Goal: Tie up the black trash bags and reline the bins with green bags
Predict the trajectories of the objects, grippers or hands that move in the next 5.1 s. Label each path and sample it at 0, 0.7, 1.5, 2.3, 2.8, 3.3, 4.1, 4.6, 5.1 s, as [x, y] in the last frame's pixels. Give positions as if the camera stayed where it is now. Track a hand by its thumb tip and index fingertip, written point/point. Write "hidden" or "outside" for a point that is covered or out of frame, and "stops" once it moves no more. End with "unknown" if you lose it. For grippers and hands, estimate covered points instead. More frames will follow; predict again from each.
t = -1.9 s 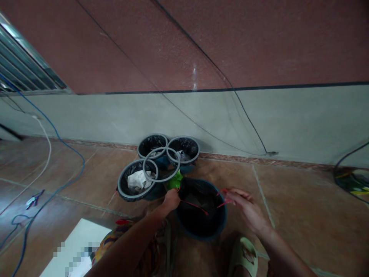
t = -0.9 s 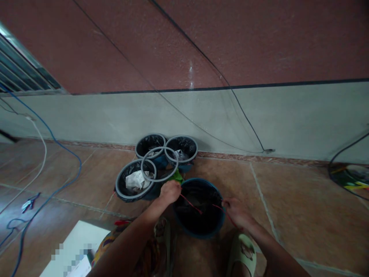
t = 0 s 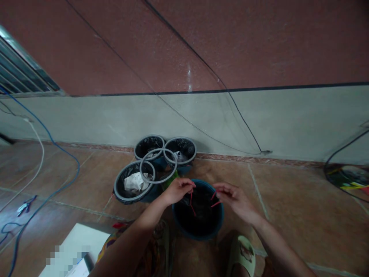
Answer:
black trash bag with red drawstring: [199, 208] [198, 213] [199, 211] [198, 216] [198, 215] [198, 216] [197, 216] [198, 213] [196, 212]
left hand: [194, 187]/[196, 189] [199, 188]/[202, 186] [197, 190]/[198, 197] [206, 206]/[207, 211] [206, 200]/[201, 207] [201, 202]/[202, 208] [196, 201]/[200, 205] [199, 199]/[198, 203] [201, 190]/[200, 190]
right hand: [217, 193]/[213, 187] [199, 191]/[200, 200] [210, 210]/[217, 215] [202, 189]/[206, 199] [204, 188]/[200, 195] unknown

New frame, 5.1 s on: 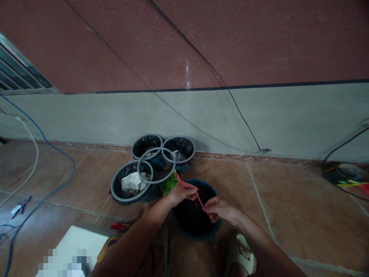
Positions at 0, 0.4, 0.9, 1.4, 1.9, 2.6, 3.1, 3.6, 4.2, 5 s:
left hand: [200, 191]/[199, 191] [197, 199]/[202, 200] [199, 196]/[198, 201] [188, 196]/[190, 200] [195, 191]/[195, 198] [201, 199]/[202, 205] [198, 199]/[199, 200] unknown
right hand: [203, 213]/[205, 213] [201, 194]/[196, 196] [202, 195]/[199, 197] [218, 201]/[213, 202] [210, 195]/[208, 201] [202, 187]/[199, 192] [203, 198]/[199, 201] [204, 202]/[201, 205] [200, 195]/[195, 199] [204, 195]/[200, 201]

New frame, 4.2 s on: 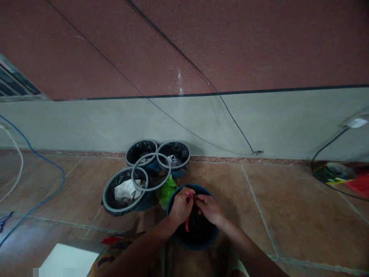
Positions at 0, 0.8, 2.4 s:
left hand: [190, 197]/[196, 197] [194, 204]/[196, 206] [193, 208]/[198, 199]
right hand: [197, 201]/[192, 205] [200, 201]/[197, 207] [199, 198]/[192, 196]

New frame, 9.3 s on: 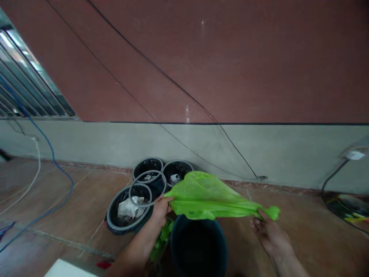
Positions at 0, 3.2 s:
green plastic bag: [210, 198] [208, 237]
left hand: [176, 197]/[175, 196] [167, 211]/[173, 205]
right hand: [254, 209]/[259, 212] [248, 213]/[246, 220]

